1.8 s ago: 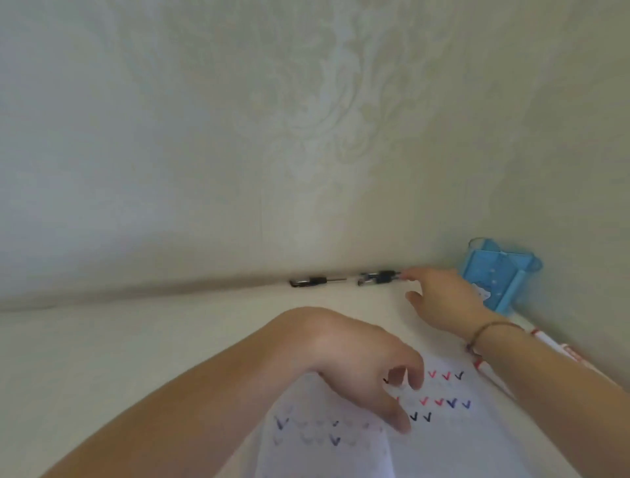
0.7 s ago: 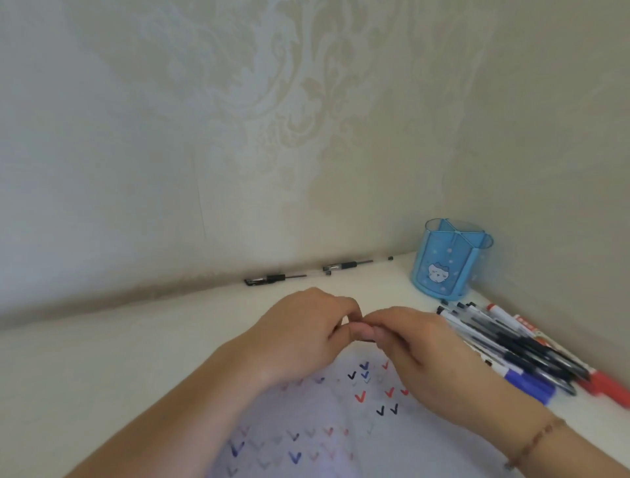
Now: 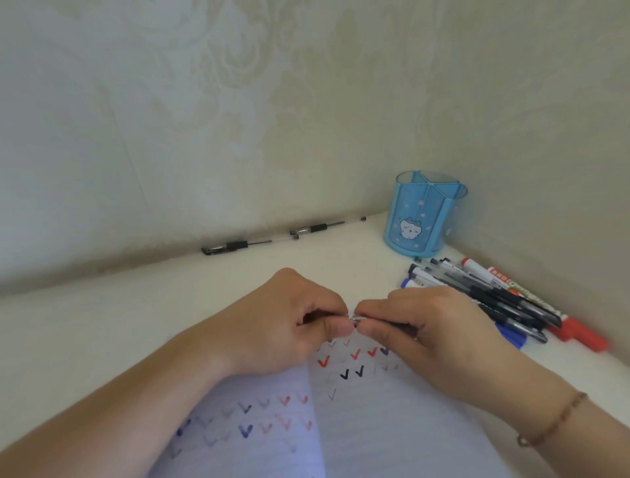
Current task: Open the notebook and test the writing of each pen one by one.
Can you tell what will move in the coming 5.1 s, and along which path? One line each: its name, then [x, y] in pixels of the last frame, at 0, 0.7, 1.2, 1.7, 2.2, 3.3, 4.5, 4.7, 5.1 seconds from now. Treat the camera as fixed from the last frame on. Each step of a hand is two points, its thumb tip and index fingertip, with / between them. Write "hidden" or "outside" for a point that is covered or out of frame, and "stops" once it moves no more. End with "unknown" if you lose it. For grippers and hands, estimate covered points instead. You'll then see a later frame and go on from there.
black gel pen: [379, 323] [385, 303] [443, 242] [439, 350] [425, 354] [417, 322] [456, 274] hidden hidden
black gel pen: [245, 243] [245, 243] [245, 243] [245, 243] [245, 243] [245, 243] [249, 255] [255, 243] [410, 321]
left hand: [355, 319]/[323, 336] [328, 286]/[355, 248] [356, 314]/[342, 292] [332, 309]/[328, 308] [342, 313]/[354, 303] [356, 322]/[371, 284] [241, 258]/[240, 243] [240, 243]/[251, 240] [372, 313]/[369, 318]
right hand: [359, 321]/[359, 326] [383, 291]/[369, 287] [470, 246]/[444, 252] [345, 357]/[376, 367] [341, 364]/[384, 387] [384, 320]/[370, 310] [459, 280]/[475, 291] [454, 267]/[463, 278] [399, 324]/[408, 343]

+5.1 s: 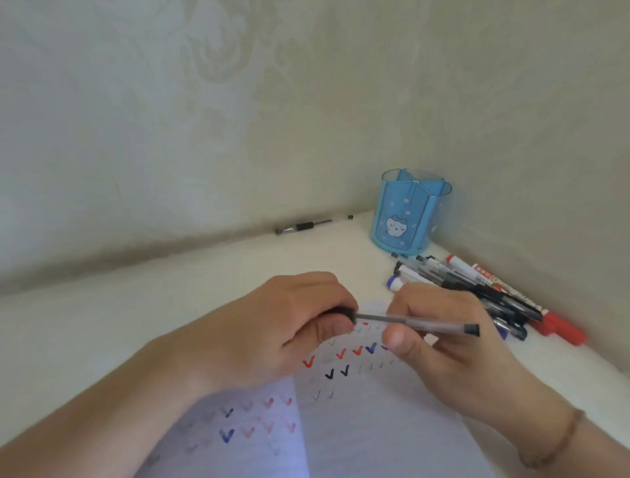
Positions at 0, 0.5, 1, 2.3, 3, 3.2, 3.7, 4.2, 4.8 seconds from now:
black gel pen: [394, 319] [404, 344] [453, 324] [440, 320] [409, 308] [417, 311] [460, 270] [389, 325] [389, 325]
left hand: [356, 311]/[354, 317] [364, 326]/[364, 338] [282, 293]/[327, 264] [334, 308]/[337, 301] [343, 305]/[352, 307] [349, 306]/[358, 311] [333, 298]/[330, 286] [319, 280]/[309, 290] [312, 283]/[303, 283]
right hand: [381, 322]/[392, 342] [378, 314]/[400, 358] [400, 313]/[375, 329] [362, 319]/[386, 324] [379, 312]/[367, 302] [380, 316]/[369, 302] [454, 272]/[486, 301] [447, 264]/[456, 277] [335, 218]/[319, 210]

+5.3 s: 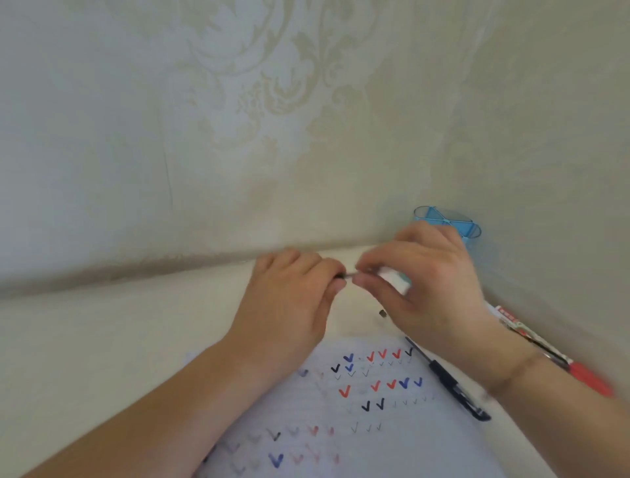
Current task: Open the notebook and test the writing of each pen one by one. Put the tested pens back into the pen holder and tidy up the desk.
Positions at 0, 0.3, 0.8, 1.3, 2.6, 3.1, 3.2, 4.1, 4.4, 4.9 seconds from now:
black gel pen: [431, 363] [431, 363] [431, 363] [431, 363] [431, 363] [431, 363] [431, 363] [439, 331] [462, 340] [479, 365]
black gel pen: [351, 275] [442, 349] [473, 368] [487, 393] [481, 368] [502, 347] [542, 326] [444, 324] [475, 334] [508, 368]
blue and white notebook: [337, 416] [337, 416] [337, 416] [337, 416] [337, 416] [337, 416] [337, 416] [337, 416] [336, 437] outside
left hand: [346, 278]/[341, 272] [395, 331]/[383, 339] [412, 352]/[397, 347] [370, 330]/[394, 312] [396, 344]/[408, 334] [411, 347]/[423, 328] [423, 361]/[415, 303] [370, 372]/[344, 330] [275, 341]/[248, 332] [333, 291]/[339, 327]
right hand: [355, 271]/[359, 270] [385, 346]/[411, 347] [420, 346]/[434, 357] [391, 389]/[436, 413] [432, 372]/[428, 354] [445, 341]/[427, 339] [486, 311]/[458, 308] [441, 342]/[440, 335] [445, 344]/[441, 344] [446, 358]/[433, 361]

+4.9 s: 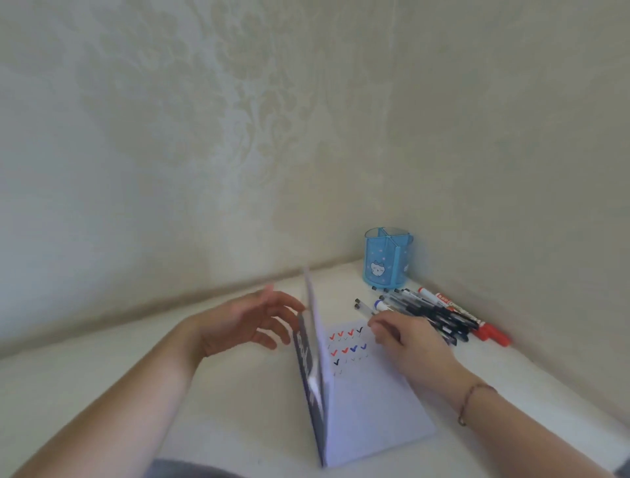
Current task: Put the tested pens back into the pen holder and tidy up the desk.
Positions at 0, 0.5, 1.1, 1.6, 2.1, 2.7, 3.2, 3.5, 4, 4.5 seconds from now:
black gel pen: [367, 316] [374, 320] [348, 307] [364, 311] stops
black gel pen: [369, 311] [379, 315] [350, 301] [367, 309] stops
blue and white notebook: [340, 389] [358, 392] [199, 334] [198, 329] [199, 319] stops
blue pen holder: [387, 258] [387, 258] [387, 258] [386, 259] [338, 280] [328, 316] [338, 328] stops
thick blue-capped marker with gold label: [384, 309] [384, 309] [384, 309] [384, 309] [394, 316] [407, 325] [406, 325] [426, 250] [349, 264] [349, 264]
slim blue-capped marker: hidden hidden hidden hidden hidden hidden hidden [396, 313] [396, 313] [407, 291]
left hand: [281, 286]/[301, 312] [340, 383]/[346, 339] [236, 324]/[221, 305] [268, 304]/[265, 286] [295, 249]/[302, 251] [306, 275]/[321, 275] [311, 279]/[334, 279] [318, 287]/[337, 283] [310, 274]/[331, 275] [322, 289]/[332, 276]
right hand: [374, 326]/[368, 330] [388, 337]/[374, 336] [363, 319]/[360, 319] [385, 261]/[397, 242] [349, 286]/[362, 270] [424, 330]/[428, 335] [410, 331]/[423, 333] [449, 237]/[440, 234] [383, 276]/[383, 279] [415, 289]/[417, 290]

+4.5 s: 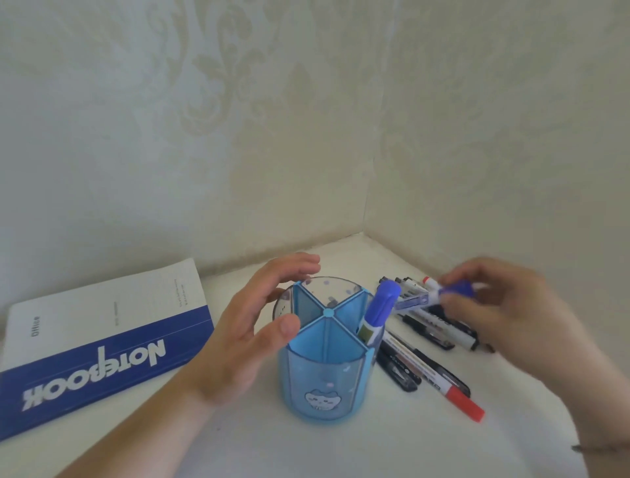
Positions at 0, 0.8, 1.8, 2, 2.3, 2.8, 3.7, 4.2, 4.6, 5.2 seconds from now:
slim blue-capped marker: [433, 296] [336, 287] stops
slim white marker with red cap: [431, 375] [434, 376] [446, 288] [452, 269] [366, 282] stops
thick red-capped marker with red label: [463, 295] [463, 295] hidden hidden hidden [470, 314] [412, 280] [349, 278] stops
red marker with red and white barrel: [446, 294] [446, 294] [446, 294] [446, 294] [446, 294] [446, 294] [445, 309] [445, 319] [466, 286] [397, 255]
left hand: [307, 304]/[318, 272] [297, 296]/[315, 269] [306, 300]/[318, 274] [312, 304]/[322, 277] [308, 303]/[322, 275] [302, 299]/[321, 275] [313, 305]/[326, 275] [303, 298]/[322, 273] [290, 281]/[304, 251] [289, 276]/[307, 249]
right hand: [439, 291]/[444, 292] [421, 368]/[438, 346] [460, 268]/[464, 263] [496, 249]/[508, 218] [425, 273]/[418, 251] [486, 361]/[479, 334] [426, 272]/[465, 244] [459, 339]/[462, 333] [475, 276]/[492, 286] [448, 241]/[483, 233]

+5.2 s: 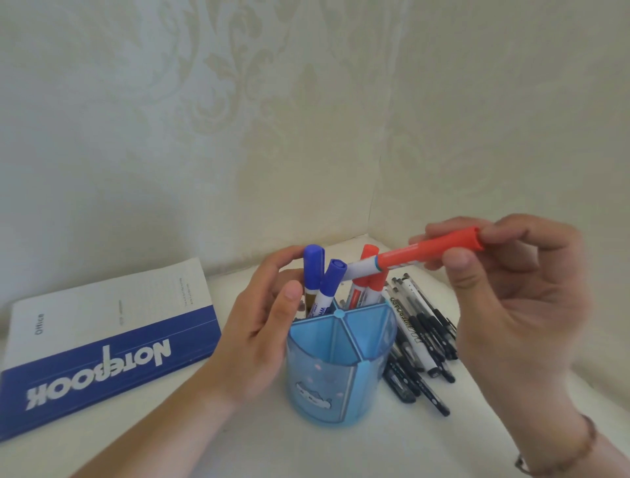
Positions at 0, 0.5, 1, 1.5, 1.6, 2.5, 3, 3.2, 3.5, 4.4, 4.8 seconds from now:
red marker with red and white barrel: [413, 253] [314, 263] stops
white marker with black numbered end: [415, 340] [415, 340] [412, 333] [445, 281] [484, 265] [395, 313] stops
black-capped white marker: [423, 309] [423, 309] [423, 309] [423, 309] [423, 309] [423, 309] [445, 308] [438, 316] [447, 280] [364, 298] [364, 298]
black gel pen: hidden hidden hidden hidden hidden hidden hidden [442, 298] [462, 312] [462, 312] [469, 325]
left hand: [300, 275]/[317, 249] [303, 275]/[319, 248] [294, 277]/[307, 248] [306, 285]/[294, 232] [306, 288]/[296, 237] [312, 292]/[304, 243] [310, 293]/[306, 248] [311, 295]/[309, 245] [311, 295]/[324, 251] [303, 280]/[336, 257] [310, 296]/[330, 266]
right hand: [465, 240]/[501, 232] [393, 275]/[373, 247] [407, 356]/[439, 347] [461, 252]/[466, 254] [526, 232]/[524, 219] [461, 317]/[449, 316] [448, 323]/[457, 321] [446, 324]/[453, 323] [470, 276]/[458, 270] [469, 291]/[464, 280] [486, 351]/[494, 346]

